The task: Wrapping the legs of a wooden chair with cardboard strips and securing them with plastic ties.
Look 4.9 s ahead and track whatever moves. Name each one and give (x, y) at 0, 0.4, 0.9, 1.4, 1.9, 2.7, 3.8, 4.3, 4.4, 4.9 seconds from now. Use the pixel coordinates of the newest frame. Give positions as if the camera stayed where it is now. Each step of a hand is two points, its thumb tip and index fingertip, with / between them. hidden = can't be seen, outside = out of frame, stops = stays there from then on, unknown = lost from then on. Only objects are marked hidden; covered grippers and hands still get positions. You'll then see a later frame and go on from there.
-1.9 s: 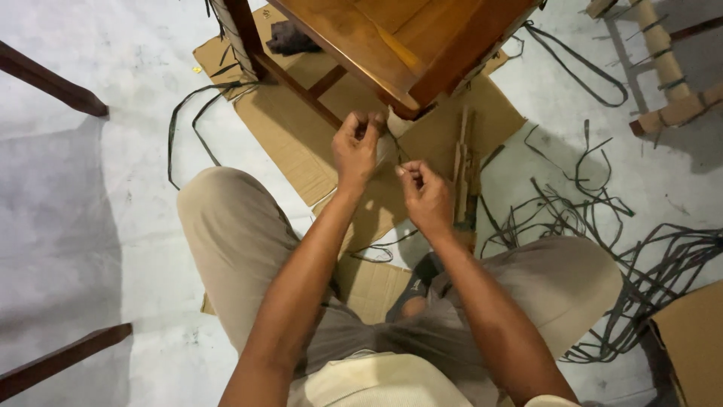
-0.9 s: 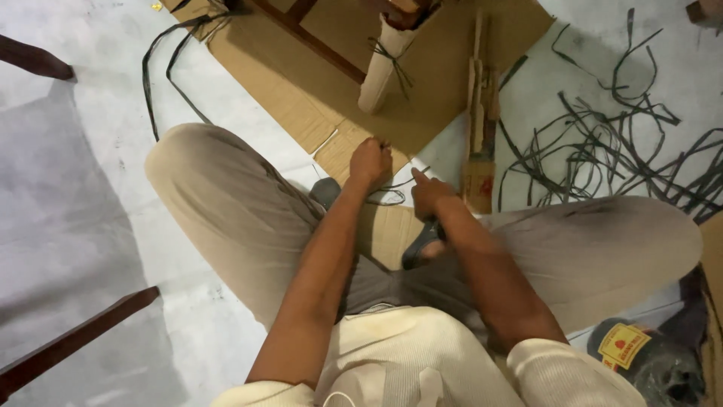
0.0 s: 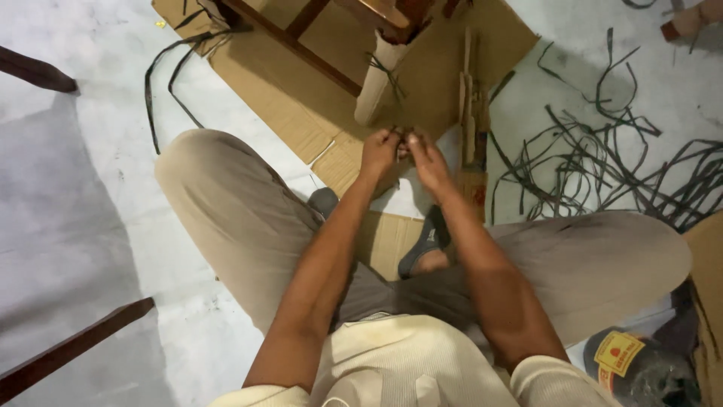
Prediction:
dark plastic tie: (402, 142) (377, 151) (375, 127) (365, 124) (353, 139) (358, 144) (359, 156) (354, 158) (352, 158) (344, 158)
left hand: (401, 130)/(408, 136) (360, 123)/(370, 123) (307, 102)/(323, 103) (364, 109)/(366, 91) (341, 130)/(339, 130) (361, 143)/(364, 144) (371, 153)/(374, 156) (365, 155)/(364, 148) (364, 157)/(363, 151) (358, 155)/(357, 154)
right hand: (413, 137)/(408, 130) (393, 151)/(390, 152) (459, 124)/(452, 123) (400, 101)/(398, 101) (405, 125)/(404, 128) (395, 154)/(392, 152) (376, 162)/(374, 154) (376, 159)/(374, 153) (375, 158)/(374, 151) (369, 157)/(366, 145)

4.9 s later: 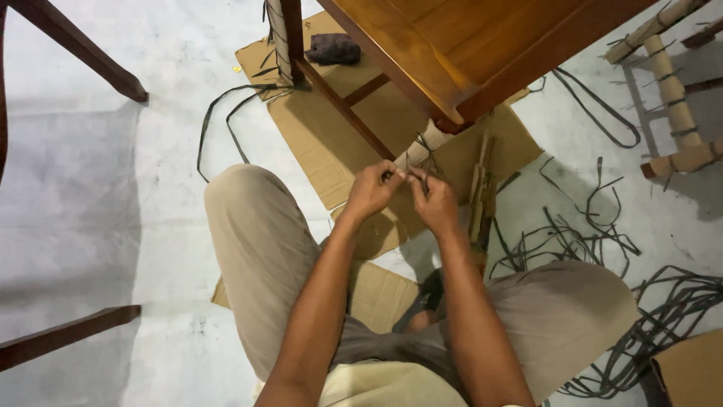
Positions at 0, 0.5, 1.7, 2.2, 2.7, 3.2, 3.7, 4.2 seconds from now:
left hand: (402, 176)/(399, 175) (402, 164)/(406, 171) (396, 178)/(394, 170) (395, 161)/(393, 163) (391, 155)/(388, 166) (393, 153)/(383, 154) (403, 174)/(400, 170) (408, 170)/(401, 168)
right hand: (414, 178)/(412, 168) (411, 177)/(413, 177) (413, 173)/(411, 168) (425, 162)/(433, 160) (426, 165)/(429, 161) (434, 169)/(431, 159) (417, 172)/(416, 166) (412, 172)/(413, 167)

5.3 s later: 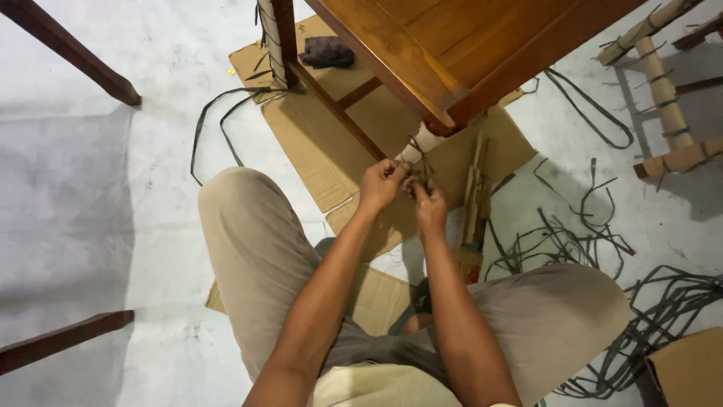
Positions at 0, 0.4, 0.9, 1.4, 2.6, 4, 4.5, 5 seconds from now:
dark plastic tie: (409, 172) (410, 172) (403, 170) (404, 170) (410, 171) (404, 146) stops
dark plastic tie: hidden hidden hidden hidden hidden hidden (505, 242) (512, 258)
left hand: (405, 164)/(403, 173) (407, 169)/(407, 177) (395, 166)/(396, 171) (403, 172)/(402, 171) (407, 158)/(407, 161) (400, 221)/(399, 220) (431, 243)/(425, 244) (436, 245)/(429, 247)
right hand: (416, 180)/(414, 176) (413, 176)/(413, 171) (406, 180)/(404, 174) (406, 181)/(403, 177) (408, 185)/(409, 185) (422, 215)/(428, 208) (486, 262)/(493, 259) (513, 273)/(515, 271)

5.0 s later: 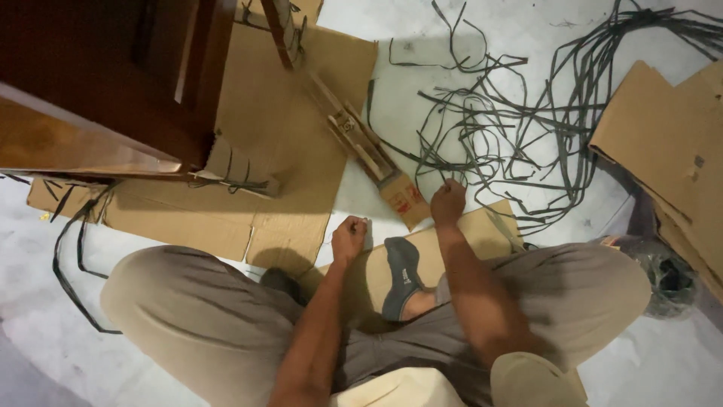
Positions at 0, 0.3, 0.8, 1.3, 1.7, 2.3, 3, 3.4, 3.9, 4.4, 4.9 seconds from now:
dark plastic tie: (435, 172) (426, 147) (394, 177) (368, 181) (349, 182) (327, 188) (271, 172) (258, 172) (259, 190) (259, 196) (271, 192)
left hand: (365, 220)/(362, 223) (369, 216)/(368, 219) (368, 188)/(373, 188) (365, 183)/(368, 183) (323, 175)/(325, 176) (321, 184)/(326, 193) (235, 201)/(227, 199) (218, 181)/(191, 159) (234, 199)/(235, 199) (259, 209)/(263, 207) (275, 203)/(275, 205)
right hand: (445, 184)/(446, 180) (429, 159)/(429, 152) (413, 166)/(408, 165) (378, 186)/(376, 189) (375, 191)/(376, 193) (337, 192)/(336, 195) (312, 162)/(313, 143) (257, 149)/(244, 134) (265, 145)/(271, 137) (275, 175)/(277, 161) (307, 191)/(302, 183)

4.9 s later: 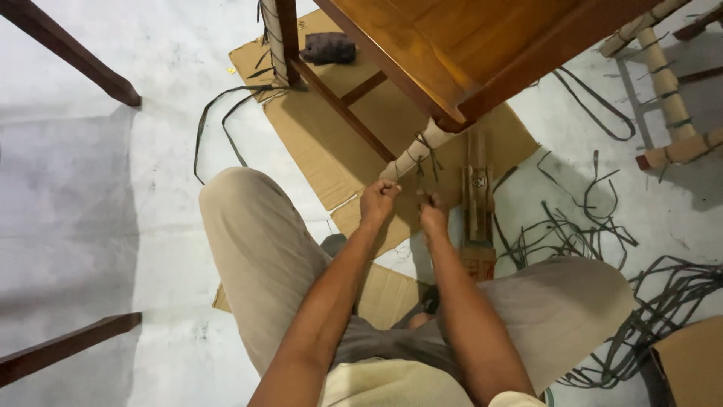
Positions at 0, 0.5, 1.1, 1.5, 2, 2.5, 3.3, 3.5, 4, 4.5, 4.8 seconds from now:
left hand: (399, 186)/(395, 188) (397, 188)/(394, 190) (399, 187)/(398, 190) (396, 190)/(395, 191) (393, 193)/(394, 194) (390, 194)/(391, 189) (390, 187)/(385, 184) (389, 177)/(387, 179) (389, 180)/(392, 182) stops
right hand: (421, 197)/(420, 189) (402, 201)/(402, 203) (395, 203)/(393, 203) (402, 184)/(404, 183) (398, 181)/(403, 180) (398, 183)/(400, 180) (397, 186)/(398, 178) (399, 185)/(399, 179) (396, 188)/(396, 184) stops

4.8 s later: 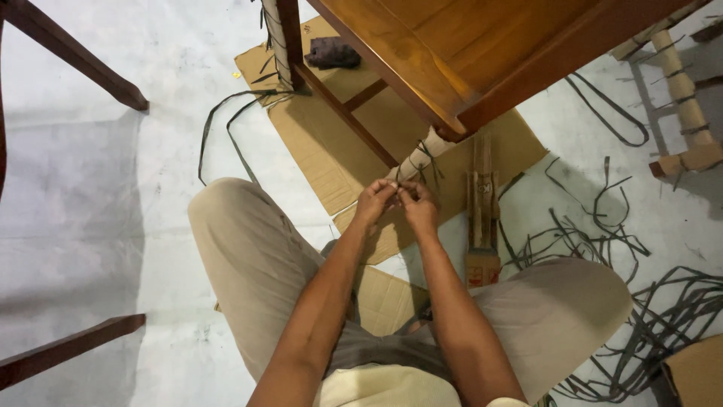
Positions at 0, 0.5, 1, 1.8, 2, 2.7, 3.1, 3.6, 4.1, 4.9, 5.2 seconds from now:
left hand: (394, 185)/(395, 185) (395, 192)/(397, 183) (394, 193)/(390, 189) (387, 180)/(381, 179) (381, 179)/(377, 175) (381, 190)/(391, 176) (382, 191)/(394, 176) (383, 185)/(394, 174) (385, 191)/(394, 178) (386, 192)/(394, 186) (391, 190)/(390, 185)
right hand: (400, 188)/(403, 184) (402, 191)/(403, 187) (403, 194)/(401, 186) (415, 182)/(423, 183) (407, 186)/(412, 186) (412, 189)/(411, 182) (417, 190)/(420, 178) (422, 184)/(423, 173) (417, 187)/(419, 185) (406, 188)/(405, 182) (403, 190)/(403, 181)

